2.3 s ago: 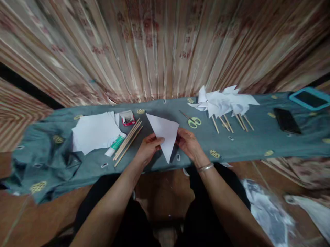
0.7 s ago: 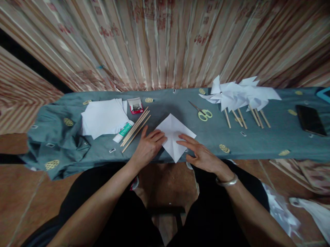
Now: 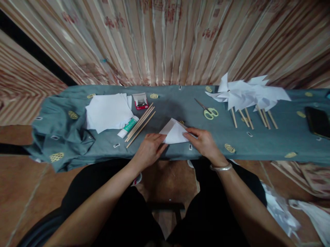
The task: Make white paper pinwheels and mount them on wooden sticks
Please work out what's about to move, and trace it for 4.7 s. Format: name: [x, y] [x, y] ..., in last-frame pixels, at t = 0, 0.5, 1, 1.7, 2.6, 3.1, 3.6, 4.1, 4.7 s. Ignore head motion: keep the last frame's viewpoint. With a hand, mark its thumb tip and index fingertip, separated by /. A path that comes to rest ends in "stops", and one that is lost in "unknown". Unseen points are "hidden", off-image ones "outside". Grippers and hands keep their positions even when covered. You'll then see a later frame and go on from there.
left hand: [167, 144]/[168, 138] [165, 141]/[168, 132] [177, 151]/[178, 135] [178, 155]/[178, 136] [179, 158]/[177, 137] [178, 157]/[177, 137] [161, 159]/[162, 141] [155, 160]/[154, 145] [160, 145]/[158, 131]
right hand: [185, 134]/[182, 133] [183, 127]/[180, 125] [182, 126]/[179, 123] [182, 125]/[180, 124] [183, 126]/[181, 123] [179, 134]/[181, 123] [198, 134]/[199, 124] [205, 134]/[201, 124] [182, 133]/[183, 126]

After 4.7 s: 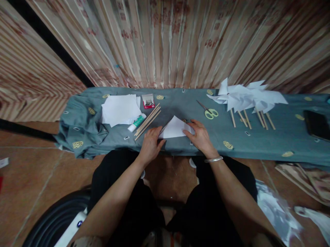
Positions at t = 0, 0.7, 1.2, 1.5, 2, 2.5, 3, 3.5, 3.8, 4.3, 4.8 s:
white square paper sheet: [175, 128] [176, 129] [178, 126] [175, 124] [174, 120] [181, 119] [184, 118] [182, 119] [177, 119] [171, 109] [184, 86]
green-handled scissors: [208, 111] [208, 111] [208, 111] [208, 111] [208, 111] [208, 111] [208, 111] [208, 111] [208, 111] [206, 111] [204, 127]
left hand: [164, 140]/[163, 127] [162, 129]/[161, 120] [169, 128]/[169, 128] [165, 121]/[162, 129] [166, 116]/[166, 122] [174, 116]/[174, 120] [177, 118]/[177, 122] [177, 120]/[178, 122] [178, 122]/[175, 123] [171, 121]/[168, 118] [175, 95]/[173, 98]
right hand: [184, 130]/[185, 124] [188, 128]/[187, 126] [190, 127]/[189, 127] [190, 129]/[187, 125] [179, 143]/[175, 130] [182, 140]/[181, 128] [183, 136]/[178, 125] [189, 134]/[182, 123] [181, 134]/[182, 119] [209, 116]/[206, 114] [208, 131]/[208, 127]

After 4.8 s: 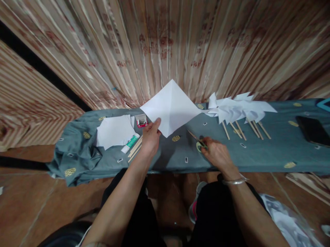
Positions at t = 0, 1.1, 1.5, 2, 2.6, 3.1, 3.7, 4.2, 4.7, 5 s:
white square paper sheet: [171, 108] [158, 110] [150, 105] [154, 107] [162, 110] stops
green-handled scissors: [199, 143] [178, 146] [176, 142] [176, 146] [175, 143] stops
left hand: [163, 118]/[162, 120] [159, 121]/[156, 120] [155, 118]/[150, 115] [158, 119]/[153, 117] [164, 123]/[161, 121] stops
right hand: [204, 147]/[203, 142] [179, 148]/[180, 145] [177, 144]/[175, 142] [177, 147]/[168, 146] [174, 146]/[168, 144] [174, 145]/[169, 143] [172, 146]/[168, 143] stops

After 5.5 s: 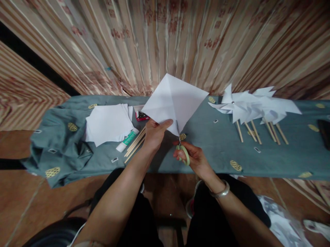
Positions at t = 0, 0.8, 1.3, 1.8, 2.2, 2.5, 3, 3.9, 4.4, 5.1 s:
white square paper sheet: [173, 102] [174, 103] [174, 102] [176, 104] [178, 105] [179, 106] [179, 108] [178, 110] [164, 104] [195, 123]
green-handled scissors: [181, 145] [180, 145] [180, 144] [182, 143] [183, 142] [184, 141] [184, 141] [184, 143] [204, 151] [220, 130]
left hand: [175, 121]/[169, 117] [174, 121]/[170, 117] [175, 121]/[170, 118] [177, 124]/[172, 120] [177, 125]/[173, 123] [179, 126]/[174, 122] [179, 126]/[174, 122] [178, 126]/[174, 123] [167, 118]/[161, 113] [179, 123]/[180, 118]
right hand: [177, 152]/[172, 145] [176, 150]/[172, 145] [176, 150]/[173, 144] [177, 148]/[173, 142] [178, 148]/[176, 145] [179, 146]/[180, 145] [179, 146]/[181, 146] [179, 147]/[176, 148] [205, 153]/[193, 151] [206, 132]/[208, 131]

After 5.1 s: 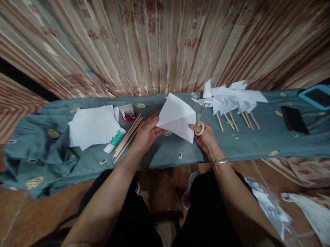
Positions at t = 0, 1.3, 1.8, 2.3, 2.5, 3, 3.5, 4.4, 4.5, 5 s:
white square paper sheet: [177, 118] [167, 115] [148, 101] [154, 103] stops
green-handled scissors: [200, 122] [189, 122] [172, 145] [170, 143] stops
left hand: [161, 119]/[163, 115] [172, 128]/[167, 126] [157, 118]/[153, 116] [160, 120]/[156, 121] [161, 121]/[157, 119] [161, 122]/[157, 122] [161, 122]/[157, 121] [160, 121]/[156, 119] stops
right hand: [187, 126]/[190, 124] [178, 124]/[181, 124] [168, 149]/[164, 149] [165, 147]/[162, 148] [165, 147]/[163, 148] [165, 148]/[162, 148] [164, 149]/[163, 148] stops

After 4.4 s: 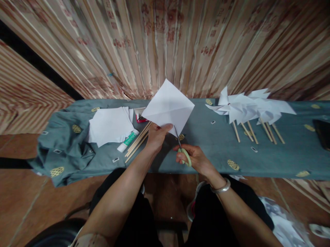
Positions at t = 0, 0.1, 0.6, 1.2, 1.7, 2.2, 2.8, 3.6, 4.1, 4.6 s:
white square paper sheet: [169, 108] [169, 108] [168, 108] [172, 112] [174, 112] [175, 112] [176, 113] [177, 114] [175, 113] [170, 111]
left hand: [175, 125]/[170, 123] [174, 125]/[170, 123] [174, 124]/[169, 122] [178, 127]/[173, 125] [178, 129]/[174, 129] [180, 130]/[177, 129] [180, 131]/[177, 131] [181, 132]/[178, 133] [179, 131]/[176, 131] [175, 127]/[171, 124]
right hand: [175, 154]/[173, 152] [175, 154]/[173, 152] [175, 154]/[174, 152] [176, 151]/[175, 149] [177, 150]/[175, 150] [176, 149]/[177, 147] [175, 147]/[178, 143] [177, 145]/[178, 144] [174, 147]/[178, 144] [183, 156]/[179, 154]

